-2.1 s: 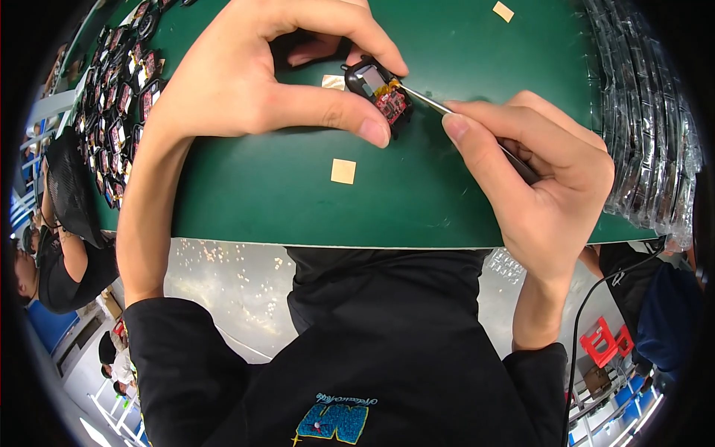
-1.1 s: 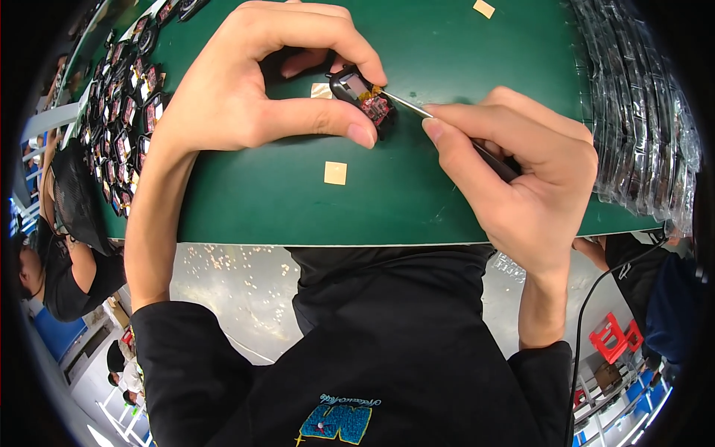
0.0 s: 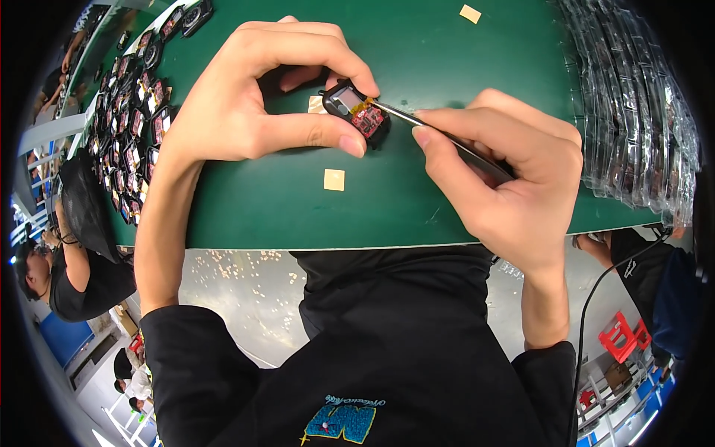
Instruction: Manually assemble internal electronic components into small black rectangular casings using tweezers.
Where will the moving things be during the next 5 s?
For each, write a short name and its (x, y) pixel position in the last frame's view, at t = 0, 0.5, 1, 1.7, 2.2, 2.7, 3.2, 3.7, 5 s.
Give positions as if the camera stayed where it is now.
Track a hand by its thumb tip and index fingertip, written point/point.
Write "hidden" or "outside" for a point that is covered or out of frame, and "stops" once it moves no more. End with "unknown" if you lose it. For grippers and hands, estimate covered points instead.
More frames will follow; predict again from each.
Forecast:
black casing with red circuit board: (355, 111) (357, 110) (368, 118) (366, 122) (365, 113) (365, 107) (365, 106) (362, 109) (371, 111)
left hand: (340, 162)/(361, 90) (338, 159)/(359, 90) (351, 161)/(369, 82) (341, 182)/(366, 84) (340, 177)/(376, 84) (357, 155)/(389, 80) (346, 161)/(374, 85) (339, 161)/(372, 91) (347, 176)/(379, 80)
right hand: (436, 133)/(427, 118) (434, 134)/(423, 119) (452, 149)/(444, 122) (450, 144)/(440, 117) (447, 135)/(439, 115) (447, 134)/(440, 117) (451, 135)/(440, 119) (441, 137)/(432, 117) (451, 139)/(445, 118)

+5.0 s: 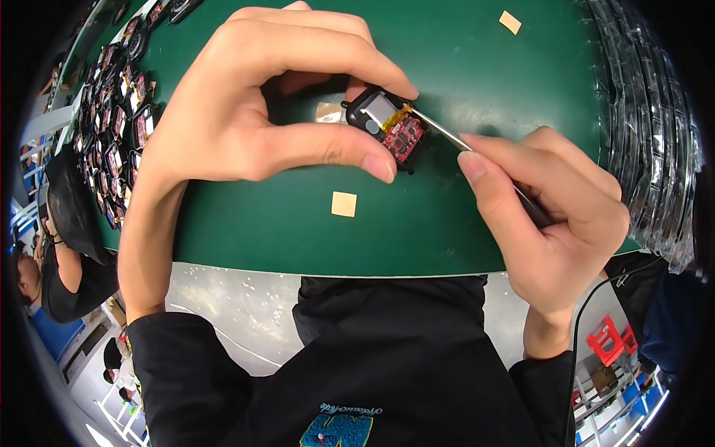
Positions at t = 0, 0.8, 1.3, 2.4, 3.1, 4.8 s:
left hand: (355, 198)/(398, 87) (353, 190)/(401, 92) (350, 190)/(397, 93) (349, 184)/(400, 97) (346, 183)/(397, 95) unknown
right hand: (474, 163)/(472, 141) (474, 156)/(469, 137) (472, 157)/(465, 135) (467, 155)/(461, 134) (465, 164)/(458, 143) (473, 144)/(480, 122)

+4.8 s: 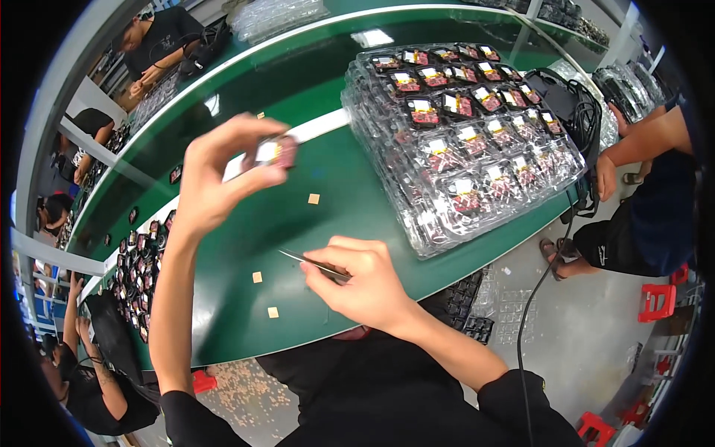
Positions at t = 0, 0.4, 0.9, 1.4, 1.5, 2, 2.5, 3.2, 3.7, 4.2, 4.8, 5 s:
metal tweezers: (315, 265) (312, 264) (313, 268) (330, 254) (326, 254) (326, 258) (324, 269) (320, 269) (323, 271) stops
black casing with red circuit board: (275, 153) (453, 154) stops
black casing with red circuit board: hidden (230, 139) (242, 132) (262, 180) (269, 232) (271, 265) (281, 271) (281, 269) (277, 275) stops
left hand: (277, 187)/(277, 146) (406, 161)/(435, 128) (239, 148)/(238, 128) (276, 194)/(276, 159) (283, 246)/(282, 204) (273, 282)/(275, 244) (282, 296)/(285, 256) (279, 296)/(283, 255) (275, 301)/(281, 258) (276, 299)/(281, 261) (279, 295)/(284, 265) (280, 292)/(283, 262)
right hand: (309, 266)/(309, 256) (306, 267)/(305, 258) (308, 271)/(305, 261) (321, 255)/(320, 244) (321, 254)/(321, 242) (323, 263)/(320, 250) (322, 269)/(315, 261) (322, 270)/(307, 257) (324, 274)/(312, 265) (322, 275)/(311, 267) stops

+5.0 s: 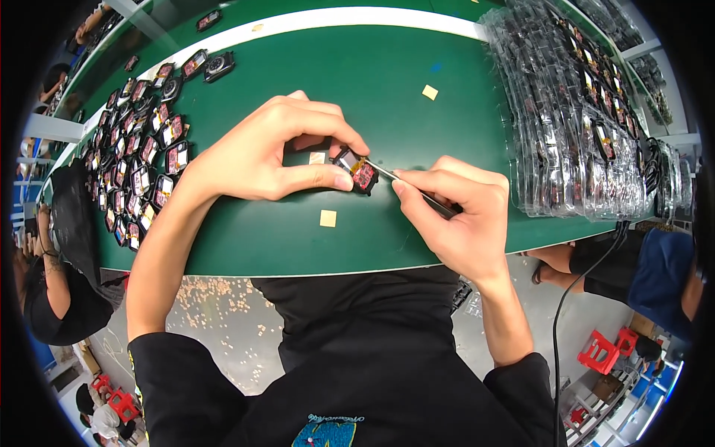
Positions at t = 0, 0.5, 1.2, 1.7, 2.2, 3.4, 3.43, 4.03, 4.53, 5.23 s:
metal tweezers: (409, 186) (428, 170) (424, 158) (425, 167) (418, 171) (417, 182) stops
black casing with red circuit board: (356, 170) (360, 161) (595, 109) (623, 148) stops
black casing with red circuit board: outside outside hidden hidden outside (358, 164) (358, 165) (359, 161) (353, 165) (354, 165)
left hand: (342, 190)/(359, 152) (340, 187)/(359, 146) (571, 121)/(587, 84) (499, 3)/outside (374, 4)/outside (341, 196)/(361, 142) (341, 196)/(360, 141) (339, 201)/(356, 133) (329, 211)/(351, 137) (338, 208)/(356, 146)
right hand: (402, 185)/(402, 174) (417, 171)/(417, 160) (418, 159)/(416, 143) (414, 165)/(413, 151) (414, 170)/(415, 153) (413, 184)/(412, 172) (412, 184)/(409, 170) (414, 180)/(413, 158) (410, 184)/(406, 165) (410, 185)/(404, 170)

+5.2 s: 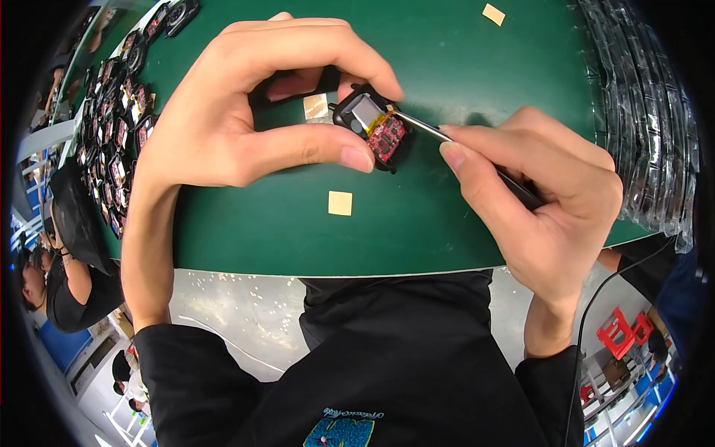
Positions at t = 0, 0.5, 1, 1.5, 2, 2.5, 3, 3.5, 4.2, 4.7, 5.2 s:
metal tweezers: (467, 152) (469, 154) (463, 158) (495, 137) (468, 128) (458, 143) (467, 144) (486, 153) (466, 149) (477, 147) (496, 139)
black casing with red circuit board: (133, 9) (133, 9) (133, 9) (133, 9) (133, 9) (133, 9) (133, 9) outside (187, 6) hidden hidden
left hand: (352, 191)/(379, 93) (358, 187)/(386, 101) (355, 183)/(382, 99) (361, 158)/(382, 92) unknown
right hand: (461, 154)/(454, 133) (464, 157)/(455, 136) (460, 161)/(451, 140) (483, 131)/(490, 108) (461, 132)/(459, 108) (452, 147)/(450, 122) (456, 145)/(460, 120) (474, 150)/(475, 126) (455, 149)/(453, 121) (460, 142)/(464, 115) (479, 133)/(485, 106)

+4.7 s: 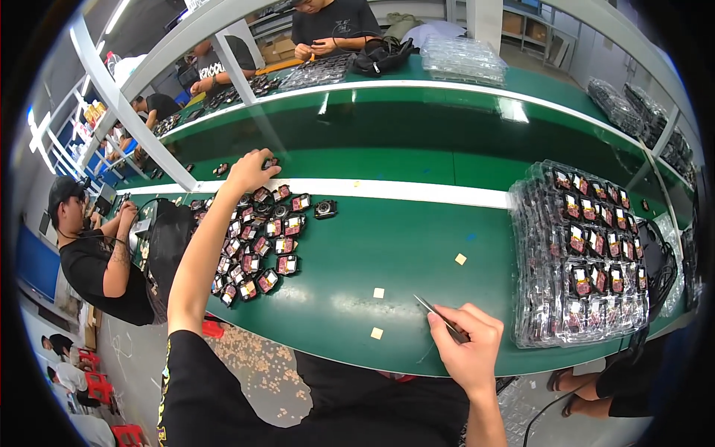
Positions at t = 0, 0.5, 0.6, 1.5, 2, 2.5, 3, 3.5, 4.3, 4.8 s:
black casing with red circuit board: (270, 164) (400, 270) (406, 277) (403, 293) (406, 292) (405, 295) (403, 297) (403, 298) (415, 296) (502, 298)
left hand: (275, 165)/(270, 154) (393, 292)/(404, 257) (401, 304)/(414, 266) (391, 324)/(416, 289) (393, 326)/(411, 286) (386, 328)/(408, 287) (384, 331)/(407, 291) (385, 330)/(404, 293) (388, 324)/(408, 290) (423, 294)/(440, 249)

